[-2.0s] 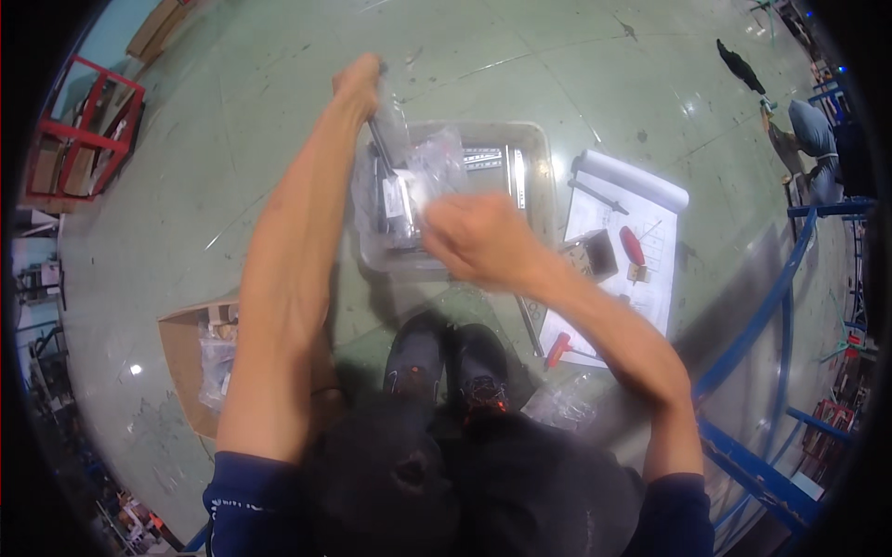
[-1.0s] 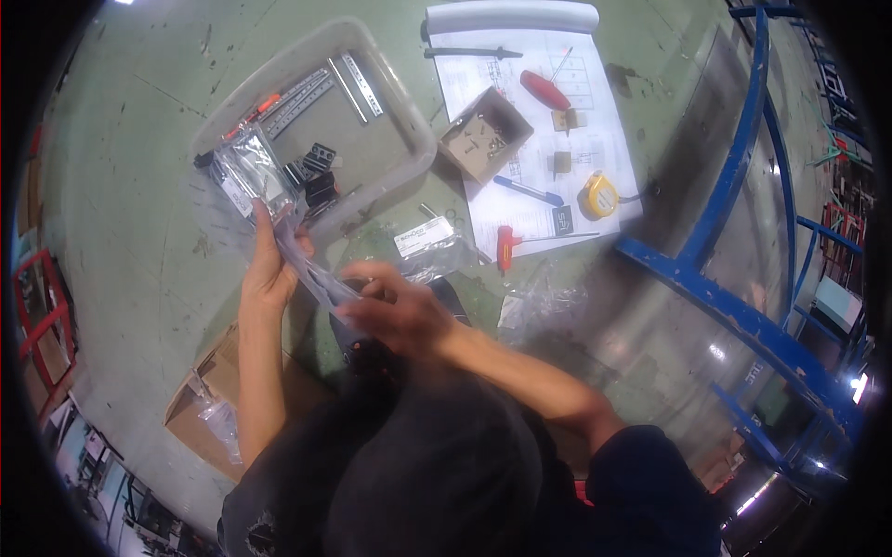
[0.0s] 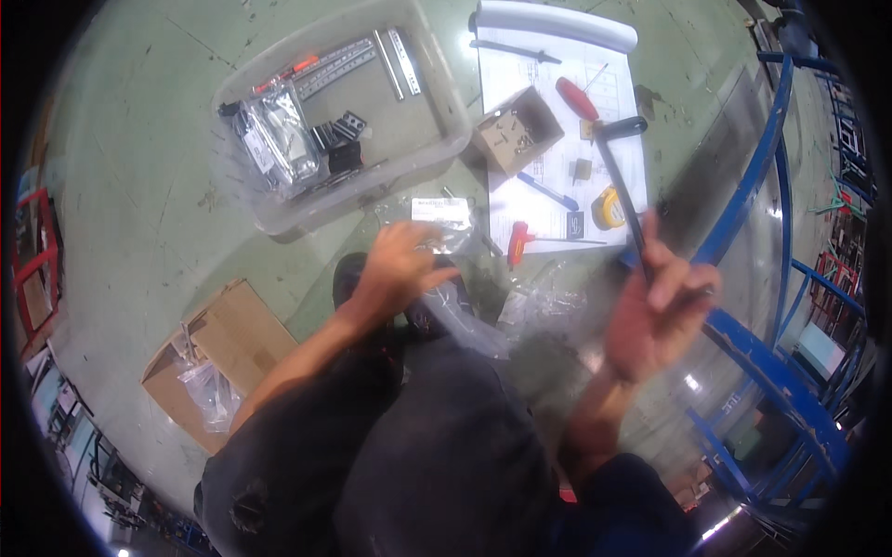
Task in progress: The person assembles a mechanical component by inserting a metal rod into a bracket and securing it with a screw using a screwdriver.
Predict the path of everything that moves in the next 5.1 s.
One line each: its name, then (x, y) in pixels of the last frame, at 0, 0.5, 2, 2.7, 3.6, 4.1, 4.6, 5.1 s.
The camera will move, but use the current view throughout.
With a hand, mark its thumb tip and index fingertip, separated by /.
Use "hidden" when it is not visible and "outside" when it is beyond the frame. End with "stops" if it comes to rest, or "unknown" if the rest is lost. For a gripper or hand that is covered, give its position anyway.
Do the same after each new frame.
black U-shaped metal bracket: (626, 202) (561, 302) (365, 270) (370, 303) (326, 281) (342, 276) (336, 290) (346, 299)
black hinge block: (350, 127) (350, 127) (350, 127) (350, 127) (366, 127) (366, 204) (380, 124) (380, 124)
clear plastic bag with white label: (440, 223) (461, 290) hidden hidden (470, 272) stops
left hand: (437, 247)/(419, 259) (481, 283)/(470, 275) (349, 188)/(368, 188) (378, 237)/(387, 240) (327, 203)/(336, 200) (332, 197)/(340, 196) (338, 206)/(349, 205) (384, 226)/(394, 224)
right hand: (703, 290)/(678, 271) (534, 254)/(548, 249) (394, 204)/(392, 193) (395, 244)/(392, 233) (361, 150)/(361, 114) (373, 190)/(375, 169) (441, 156)/(455, 147) (483, 251)/(491, 241)

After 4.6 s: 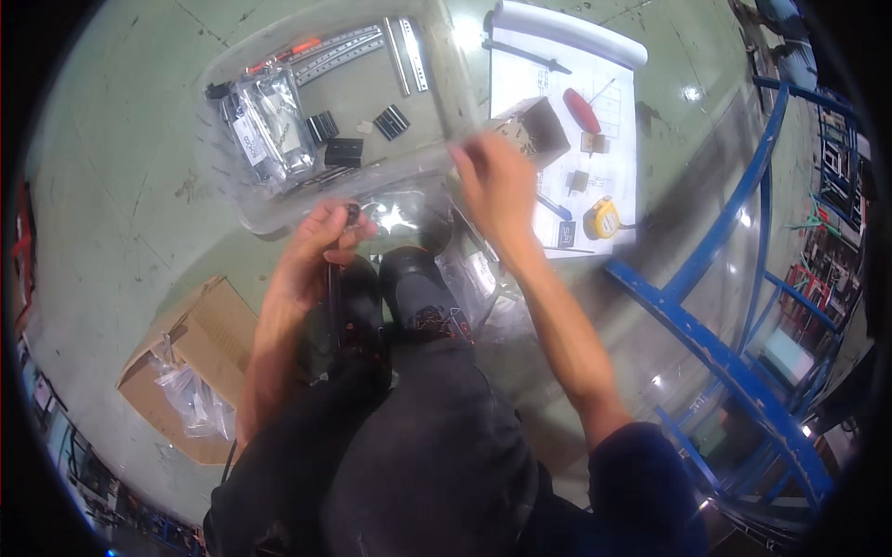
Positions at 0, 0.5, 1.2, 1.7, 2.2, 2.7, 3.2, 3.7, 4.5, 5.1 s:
black U-shaped metal bracket: (334, 295) (350, 309) (358, 323) (345, 309) (292, 273) (332, 271) (340, 263) (342, 263) (354, 282) (357, 293)
silver metal rod: (479, 226) (479, 226) (443, 180) (380, 166) (241, 141) (288, 129) (296, 131) (306, 138) (331, 151) (371, 156)
black hinge block: (392, 121) (392, 121) (392, 121) (392, 121) (402, 110) (356, 201) (358, 196) (356, 210) (370, 213) (393, 238)
left hand: (339, 206)/(351, 205) (393, 233)/(401, 229) (410, 266)/(410, 246) (376, 232)/(369, 223) (257, 183)/(258, 182) (305, 181)/(300, 177) (316, 184)/(310, 177) (327, 188)/(317, 180) (343, 207)/(339, 195) (396, 264)/(368, 212)
right hand: (451, 160)/(466, 152) (484, 259)/(492, 248) (431, 209)/(429, 194) (415, 146)/(424, 129) (404, 112)/(411, 91) (371, 185)/(350, 174) (376, 193)/(353, 181) (364, 211)/(366, 200) (373, 213)/(376, 206) (393, 136)/(377, 126)

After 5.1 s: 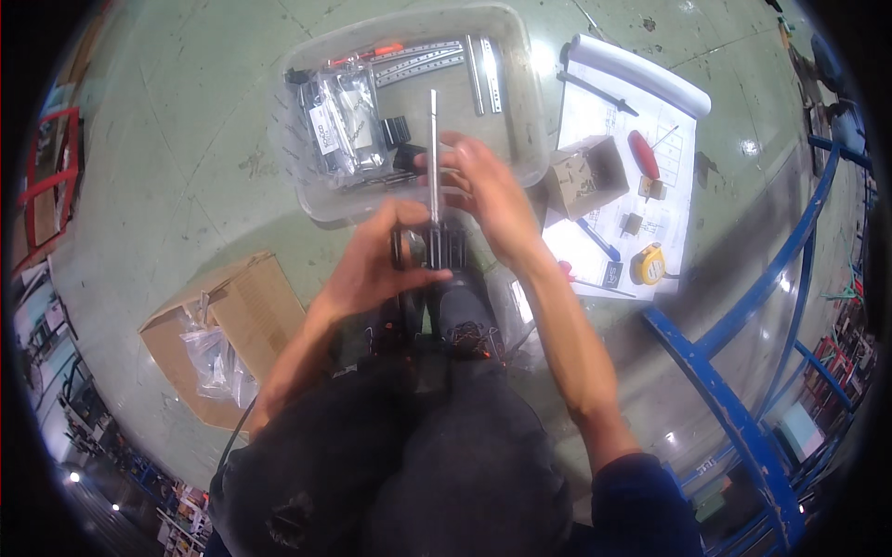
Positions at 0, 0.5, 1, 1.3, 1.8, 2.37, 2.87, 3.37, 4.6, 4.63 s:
black U-shaped metal bracket: (400, 295) (404, 310) (394, 298) (390, 298) (365, 279) (359, 255) (360, 252) (364, 252) (374, 260) (375, 260)
silver metal rod: (433, 167) (434, 196) (420, 187) (412, 188) (357, 168) (336, 149) (332, 140) (340, 130) (353, 133) (353, 133)
black hinge block: (445, 248) (442, 264) (434, 256) (427, 254) (389, 223) (363, 191) (361, 182) (370, 178) (387, 185) (387, 185)
black hinge block with orange bushing: (410, 159) (410, 159) (409, 159) (409, 160) (409, 160) (407, 152) (432, 176) (407, 220) (425, 240) (424, 238)
left hand: (443, 274)/(424, 219) (440, 294)/(425, 244) (427, 283)/(412, 238) (422, 281)/(407, 236) (391, 253)/(365, 208) (376, 216)/(345, 179) (359, 190)/(342, 171) (363, 187)/(350, 169) (375, 190)/(361, 170) (376, 190)/(362, 170)
right hand: (459, 151)/(443, 139) (426, 158)/(411, 171) (406, 152)/(403, 166) (397, 151)/(396, 164) (421, 146)/(428, 137) (420, 153)/(424, 145) (457, 160)/(429, 157) (428, 216)/(412, 202) (421, 242)/(418, 226) (421, 241)/(419, 223)

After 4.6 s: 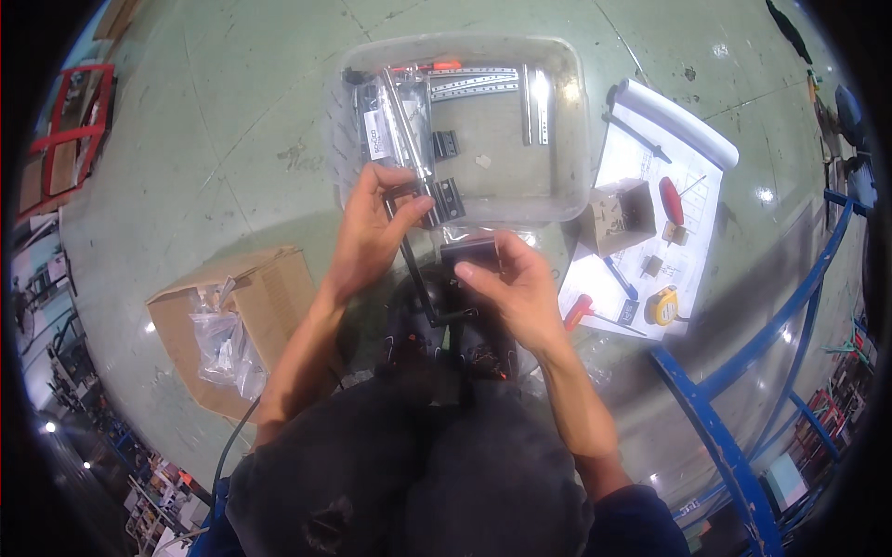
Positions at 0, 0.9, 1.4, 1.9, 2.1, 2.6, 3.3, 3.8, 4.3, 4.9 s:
black U-shaped metal bracket: (414, 272) (416, 276) (422, 278) (428, 303) (438, 310) (450, 307) (454, 314) (483, 339) (476, 341) (474, 340)
silver metal rod: (410, 143) (414, 144) (410, 144) (438, 193) (454, 199) (472, 197) (503, 214) (535, 260) (526, 266) (517, 273)
black hinge block: (443, 201) (447, 204) (448, 210) (463, 250) (478, 259) (488, 264) (503, 282) (528, 317) (522, 317) (519, 315)
black hinge block with orange bushing: (470, 258) (465, 255) (462, 258) (473, 298) (485, 308) (489, 314) (493, 325) (521, 350) (519, 351) (532, 314)
left hand: (425, 203)/(413, 181) (434, 208)/(417, 182) (442, 230)/(413, 187) (452, 275)/(430, 226) (463, 283)/(445, 238) (473, 286)/(459, 240) (486, 294)/(481, 250) (519, 326)/(515, 293) (512, 330)/(508, 298) (507, 332)/(504, 297)
right hand: (465, 259)/(463, 242) (474, 266)/(456, 260) (471, 264)/(457, 272) (480, 305)/(468, 302) (490, 317)/(479, 316) (540, 227)/(505, 232) (505, 165)/(507, 148) (542, 218)/(548, 194) (524, 234)/(527, 208) (508, 256)/(521, 225)

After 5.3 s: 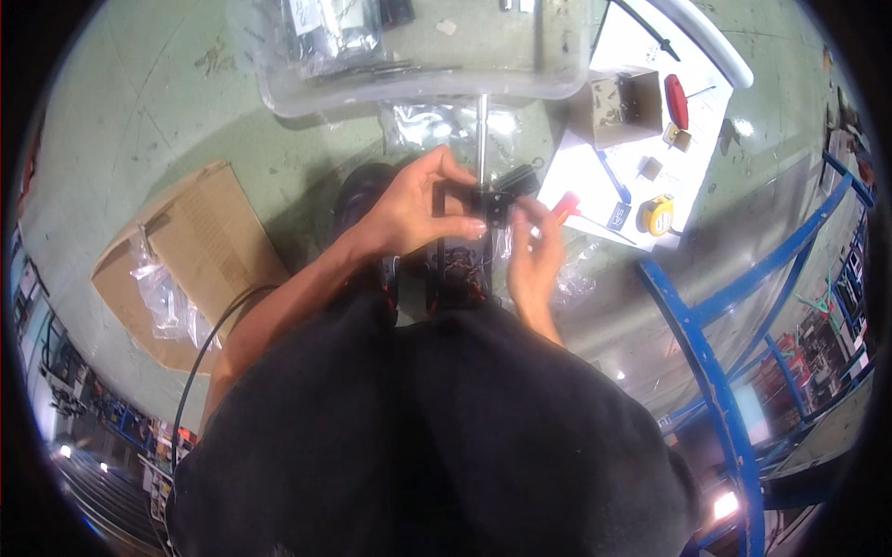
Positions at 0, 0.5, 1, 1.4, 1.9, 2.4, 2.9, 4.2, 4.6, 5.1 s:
black U-shaped metal bracket: (439, 245) (436, 235) (440, 205) (444, 201) (442, 203) (418, 202) (409, 209) (394, 218) (406, 202) (397, 187)
silver metal rod: (482, 156) (445, 109) (425, 67) (415, 74) (400, 81) (408, 82) (405, 98) (434, 121) (445, 119) (432, 106)
black hinge block: (492, 206) (473, 173) (467, 125) (468, 118) (457, 125) (451, 136) (442, 150) (450, 171) (456, 153) (446, 131)
black hinge block with orange bushing: (517, 182) (527, 189) (527, 177) (506, 164) (488, 177) (471, 181) (463, 193) (452, 228) (456, 209) (451, 187)
left hand: (475, 227)/(466, 184) (455, 162)/(450, 130) (443, 110)/(452, 83) (431, 97)/(443, 86) (426, 106)/(430, 94) (411, 99)/(434, 107) (446, 167)/(440, 129) (442, 210)/(455, 160) (450, 189)/(462, 138) (443, 167)/(455, 118)
right hand: (518, 209)/(525, 200) (510, 186)/(539, 177) (529, 200)/(526, 163) (496, 199)/(510, 168) (478, 179)/(498, 166) (461, 177)/(482, 172) (455, 190)/(472, 184) (423, 56)/(425, 49) (434, 72)/(444, 68) (423, 63)/(429, 62)

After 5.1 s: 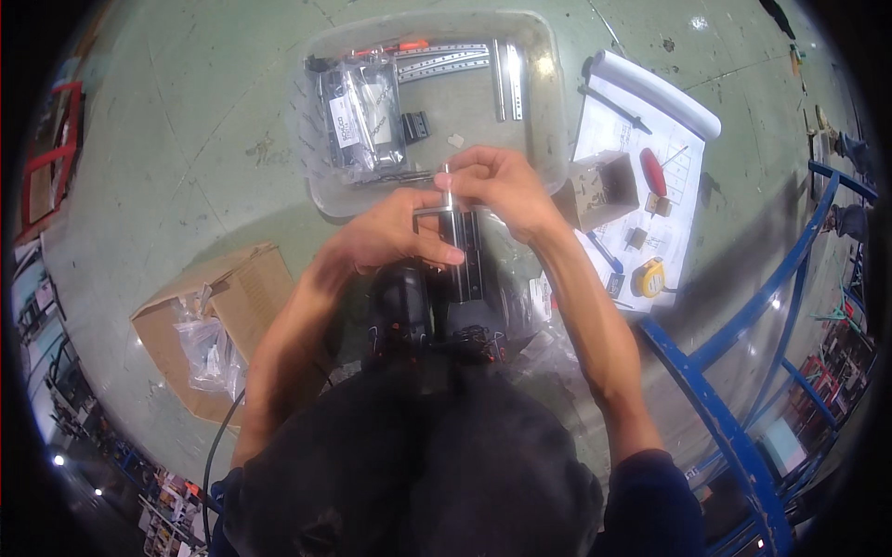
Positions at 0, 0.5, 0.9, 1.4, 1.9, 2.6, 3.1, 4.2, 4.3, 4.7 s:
black U-shaped metal bracket: (425, 276) (420, 282) (375, 221) (387, 205) (370, 206) (416, 226) (407, 316) (424, 334) (416, 329) (414, 322)
silver metal rod: (450, 212) (440, 218) (314, 160) (318, 174) (292, 180) (342, 168) hidden hidden hidden (414, 244)
black hinge block: (461, 231) (454, 239) (335, 159) (336, 162) (325, 167) (371, 167) (415, 242) (451, 280) (444, 278) (434, 270)
black hinge block with orange bushing: (467, 276) (460, 283) (379, 172) (378, 160) (370, 161) (420, 172) (434, 276) (463, 316) (457, 314) (454, 309)
left hand: (460, 260)/(468, 219) (449, 268)/(456, 227) (358, 175)/(350, 154) (345, 166)/(337, 157) (342, 174)/(317, 154) (316, 171)/(355, 149) (389, 227)/(422, 237) (427, 255)/(452, 271) (421, 251)/(446, 268) (406, 238)/(433, 254)
right hand: (442, 178)/(446, 175) (432, 183)/(435, 182) (488, 136)/(495, 137) (544, 252)/(548, 246) (536, 251)/(544, 245) (549, 245)/(557, 237) (524, 258)/(512, 242) (460, 174)/(460, 150) (441, 148)/(440, 121) (439, 136)/(439, 125)

